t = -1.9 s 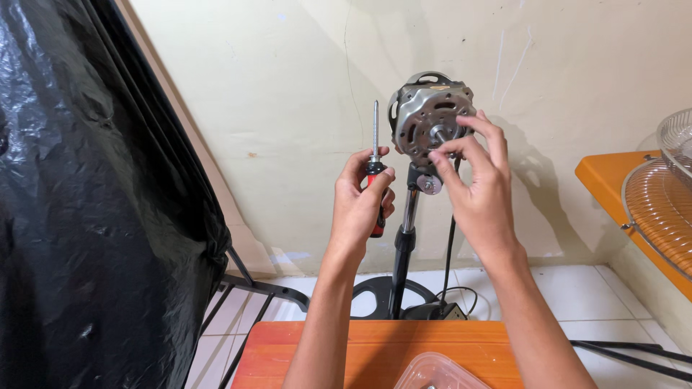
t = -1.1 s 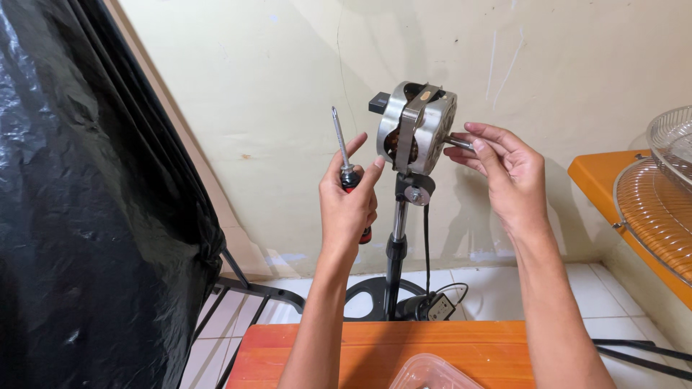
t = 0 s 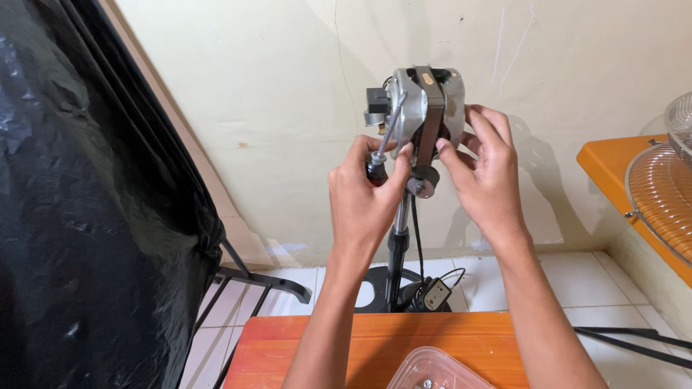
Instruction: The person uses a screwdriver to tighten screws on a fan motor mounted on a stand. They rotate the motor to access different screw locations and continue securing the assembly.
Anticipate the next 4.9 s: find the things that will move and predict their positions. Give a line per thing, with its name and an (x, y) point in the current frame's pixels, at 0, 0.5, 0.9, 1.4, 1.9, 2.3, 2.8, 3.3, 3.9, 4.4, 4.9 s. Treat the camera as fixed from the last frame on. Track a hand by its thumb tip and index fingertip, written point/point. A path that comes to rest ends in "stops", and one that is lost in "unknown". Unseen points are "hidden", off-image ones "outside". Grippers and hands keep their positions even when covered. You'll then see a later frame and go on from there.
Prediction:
red and black handled screwdriver: (376, 166) (358, 166) (353, 162) (353, 164) (331, 162) (330, 163) (344, 166) (359, 164) (373, 178) stops
silver metal fan motor: (424, 113) (423, 120) (416, 112) (416, 111) (411, 106) (417, 106) (419, 108) (421, 107) (417, 110) (400, 108) (384, 108)
left hand: (405, 151)/(392, 157) (379, 170)/(355, 112) (378, 164)/(365, 114) (378, 165)/(372, 121) (353, 158)/(349, 132) (355, 158)/(351, 134) (377, 165)/(371, 140) (389, 172)/(372, 139) (401, 179)/(394, 161) (405, 175)/(382, 158) (392, 169)/(384, 161)
right hand: (441, 144)/(455, 109) (456, 143)/(454, 113) (442, 145)/(465, 89) (427, 151)/(471, 92) (415, 156)/(466, 96) (454, 139)/(472, 107) (466, 128)/(446, 123) (437, 171)/(436, 152) (427, 180)/(427, 161) (410, 178)/(415, 162) (394, 196)/(405, 169)

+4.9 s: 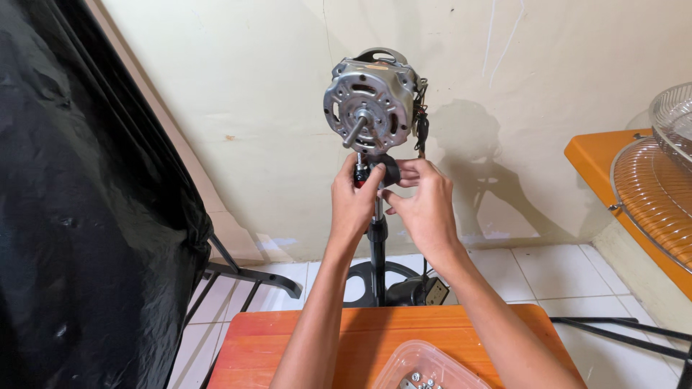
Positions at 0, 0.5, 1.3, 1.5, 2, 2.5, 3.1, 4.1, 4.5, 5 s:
red and black handled screwdriver: (360, 173) (363, 180) (370, 182) (368, 182) (346, 138) (445, 169) (461, 195) (455, 184) (457, 190) (457, 175)
silver metal fan motor: (373, 103) (376, 102) (389, 104) (395, 105) stops
left hand: (381, 164)/(374, 156) (398, 174)/(375, 167) (399, 190)/(378, 172) (403, 186)/(375, 171) (335, 123)/(352, 111) (442, 164)/(429, 146) (373, 177)/(366, 159) (367, 177)/(373, 169) (372, 177)/(377, 172) (376, 176)/(377, 180)
right hand: (383, 191)/(395, 164) (413, 195)/(403, 179) (437, 170)/(434, 152) (424, 187)/(410, 185) (407, 167)/(388, 165) (459, 160)/(437, 180) (467, 205)/(466, 196) (467, 189)/(460, 181) (464, 190)/(469, 206) (460, 190)/(461, 170)

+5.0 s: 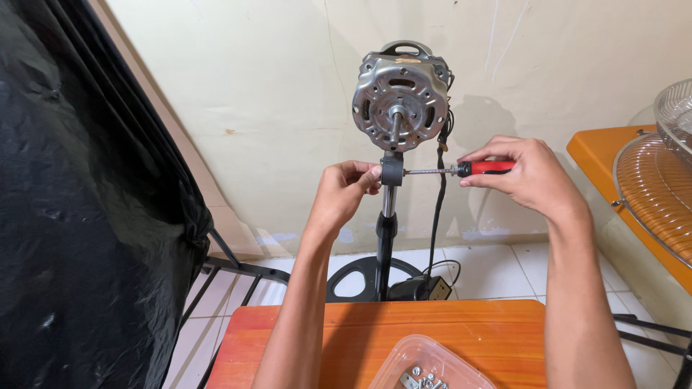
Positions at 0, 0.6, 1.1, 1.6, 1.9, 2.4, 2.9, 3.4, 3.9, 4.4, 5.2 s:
left hand: (380, 169)/(381, 174) (379, 172)/(381, 169) (377, 169)/(380, 162) (377, 160)/(379, 156) (379, 163)/(381, 168) (377, 170)/(380, 168) (357, 152)/(376, 178) (358, 152)/(375, 179) (357, 154)/(376, 167) (378, 167)/(382, 161) (378, 161)/(380, 171)
right hand: (465, 184)/(467, 164) (471, 178)/(474, 160) (464, 185)/(477, 171) (465, 186)/(474, 170) (466, 188)/(476, 174) (466, 186)/(473, 168) (460, 191)/(459, 168) (460, 191)/(461, 169) (461, 190)/(460, 167) (461, 190)/(461, 168) (466, 189)/(467, 169)

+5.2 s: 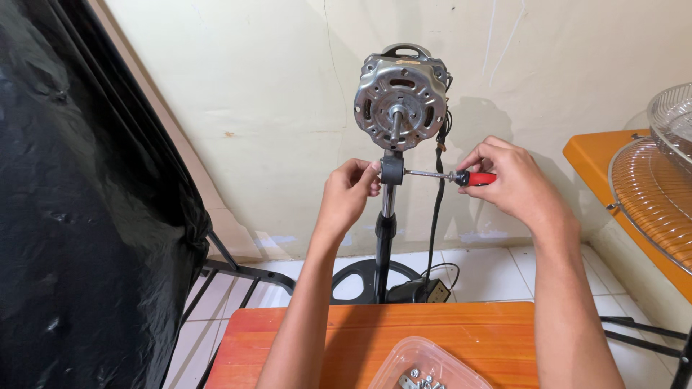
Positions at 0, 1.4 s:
red and black handled screwdriver: (461, 178) (475, 182)

